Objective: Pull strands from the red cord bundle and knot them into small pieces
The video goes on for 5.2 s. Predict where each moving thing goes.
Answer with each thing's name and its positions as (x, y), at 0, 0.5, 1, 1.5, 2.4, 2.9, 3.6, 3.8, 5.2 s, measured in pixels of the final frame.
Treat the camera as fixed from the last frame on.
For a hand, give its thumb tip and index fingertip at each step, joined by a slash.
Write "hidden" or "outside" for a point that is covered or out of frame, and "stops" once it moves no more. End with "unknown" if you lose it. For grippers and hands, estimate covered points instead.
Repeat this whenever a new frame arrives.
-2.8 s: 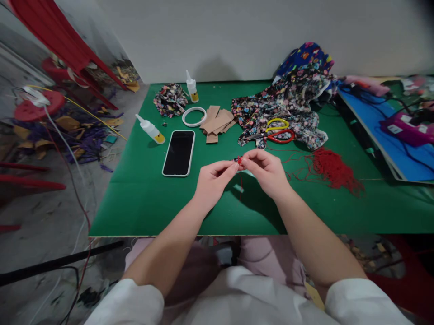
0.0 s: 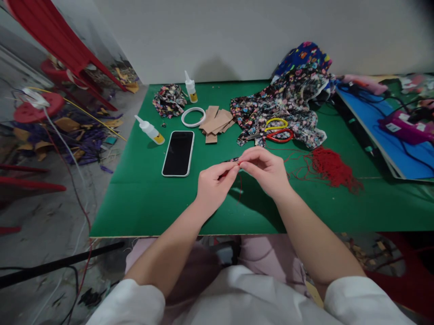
small bunch of red cord strands: (239, 166) (238, 161) (243, 167) (242, 168) (240, 172) (240, 170) (239, 168) (238, 166) (279, 149)
right hand: (241, 164)/(241, 160) (235, 170)/(236, 162) (238, 171)/(240, 165) (239, 167)/(245, 165) (238, 171)/(242, 169) (239, 168)/(245, 167) (237, 167)/(239, 164) (239, 163)/(239, 163) (299, 124)/(299, 124)

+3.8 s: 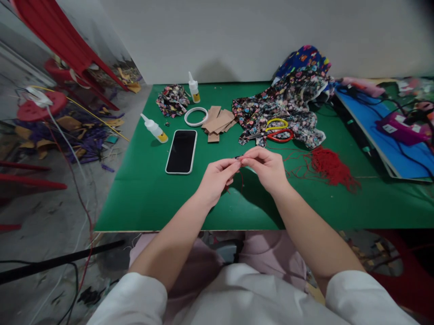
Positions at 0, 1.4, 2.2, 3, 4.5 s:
small bunch of red cord strands: (241, 162) (280, 146) (281, 148) (242, 176) (244, 168)
left hand: (243, 163)/(244, 166) (243, 169)/(241, 173) (230, 175)/(229, 177) (230, 162)/(231, 162) (239, 162)/(241, 168)
right hand: (241, 160)/(242, 160) (299, 123)/(299, 123) (289, 131)/(287, 134) (239, 173)/(240, 173) (243, 161)/(243, 159)

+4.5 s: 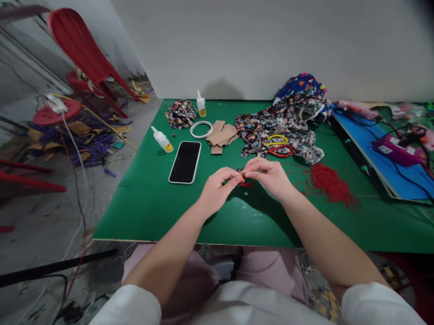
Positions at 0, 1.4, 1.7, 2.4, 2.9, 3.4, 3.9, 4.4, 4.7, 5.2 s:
small bunch of red cord strands: (245, 182) (245, 182) (246, 177) (247, 177) (247, 177) (297, 190) (348, 215) (365, 224) (367, 224) (337, 215)
left hand: (240, 176)/(242, 182) (245, 176)/(249, 165) (248, 178)/(251, 178) (244, 179)/(248, 181) (247, 180)/(251, 179) (290, 203)/(288, 206) (284, 205)/(283, 203) (267, 198)/(262, 199) (270, 191)/(268, 194) (308, 198)/(299, 191)
right hand: (245, 175)/(245, 173) (246, 178)/(245, 176) (247, 177)/(247, 175) (244, 180)/(242, 172) (247, 179)/(250, 176) (314, 175)/(314, 173) (389, 209)/(383, 206) (382, 218)/(375, 217) (380, 219)/(373, 218) (336, 211)/(338, 212)

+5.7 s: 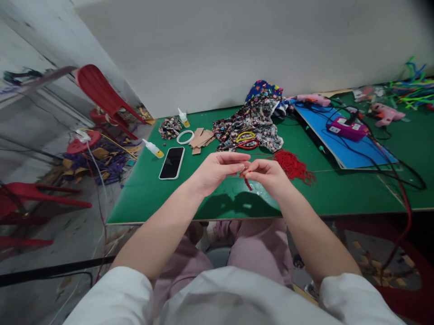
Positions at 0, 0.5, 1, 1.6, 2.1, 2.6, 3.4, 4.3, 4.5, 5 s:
small bunch of red cord strands: (247, 181) (246, 185) (252, 180) (247, 183) (246, 183) (247, 185) (261, 156) (256, 173) (254, 175) (255, 178)
left hand: (248, 167)/(249, 159) (248, 162)/(245, 153) (253, 173)/(218, 124) (254, 172)/(224, 127) (252, 173)/(226, 128) (250, 171)/(235, 133) (261, 171)/(264, 167) (261, 156)/(264, 159) (261, 159)/(258, 163) (261, 164)/(258, 171)
right hand: (244, 177)/(247, 175) (245, 181)/(248, 179) (252, 172)/(255, 171) (247, 178)/(251, 175) (248, 177)/(251, 174) (248, 173)/(251, 172) (264, 136)/(266, 135) (259, 155)/(259, 155) (257, 159)/(256, 158) (257, 168)/(258, 158)

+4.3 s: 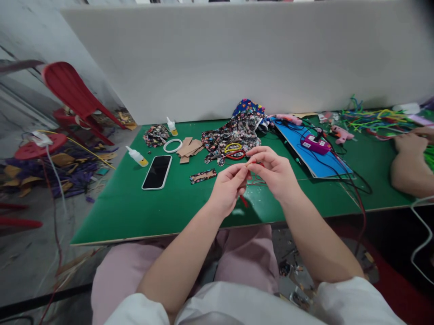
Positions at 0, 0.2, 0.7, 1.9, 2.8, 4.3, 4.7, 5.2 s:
small bunch of red cord strands: (245, 182) (244, 184) (245, 187) (308, 209) (308, 213) (266, 173) stops
left hand: (250, 167)/(252, 170) (250, 170)/(247, 173) (250, 174)/(247, 180) (258, 175)/(255, 172) (249, 176)/(246, 176) (267, 161)/(263, 149) stops
right hand: (247, 166)/(247, 166) (246, 170)/(246, 169) (246, 178)/(248, 169) (312, 203)/(311, 204) (312, 207)/(312, 208) (266, 163)/(267, 162) (266, 162)/(267, 161) (269, 159)/(269, 159)

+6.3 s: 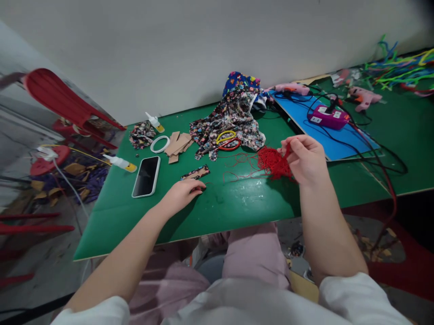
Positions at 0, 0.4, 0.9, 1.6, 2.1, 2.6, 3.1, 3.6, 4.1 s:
small bunch of red cord strands: (285, 154) (289, 154) (288, 153) (269, 158) (267, 156) (267, 158) (286, 154) (293, 154) (291, 155)
left hand: (202, 191)/(205, 189) (219, 170)/(217, 171) (232, 155)/(233, 157) (248, 142)/(246, 144) (247, 149)/(246, 149) (213, 155)/(211, 157) (225, 162)/(225, 162) (223, 165)/(222, 168) (214, 154)/(214, 154)
right hand: (292, 140)/(290, 142) (295, 139)/(294, 140) (291, 141)/(290, 143) (271, 151)/(270, 153) (270, 148)/(268, 150) (269, 149)/(268, 151) (294, 139)/(291, 141) (307, 135)/(304, 137) (304, 137)/(300, 139)

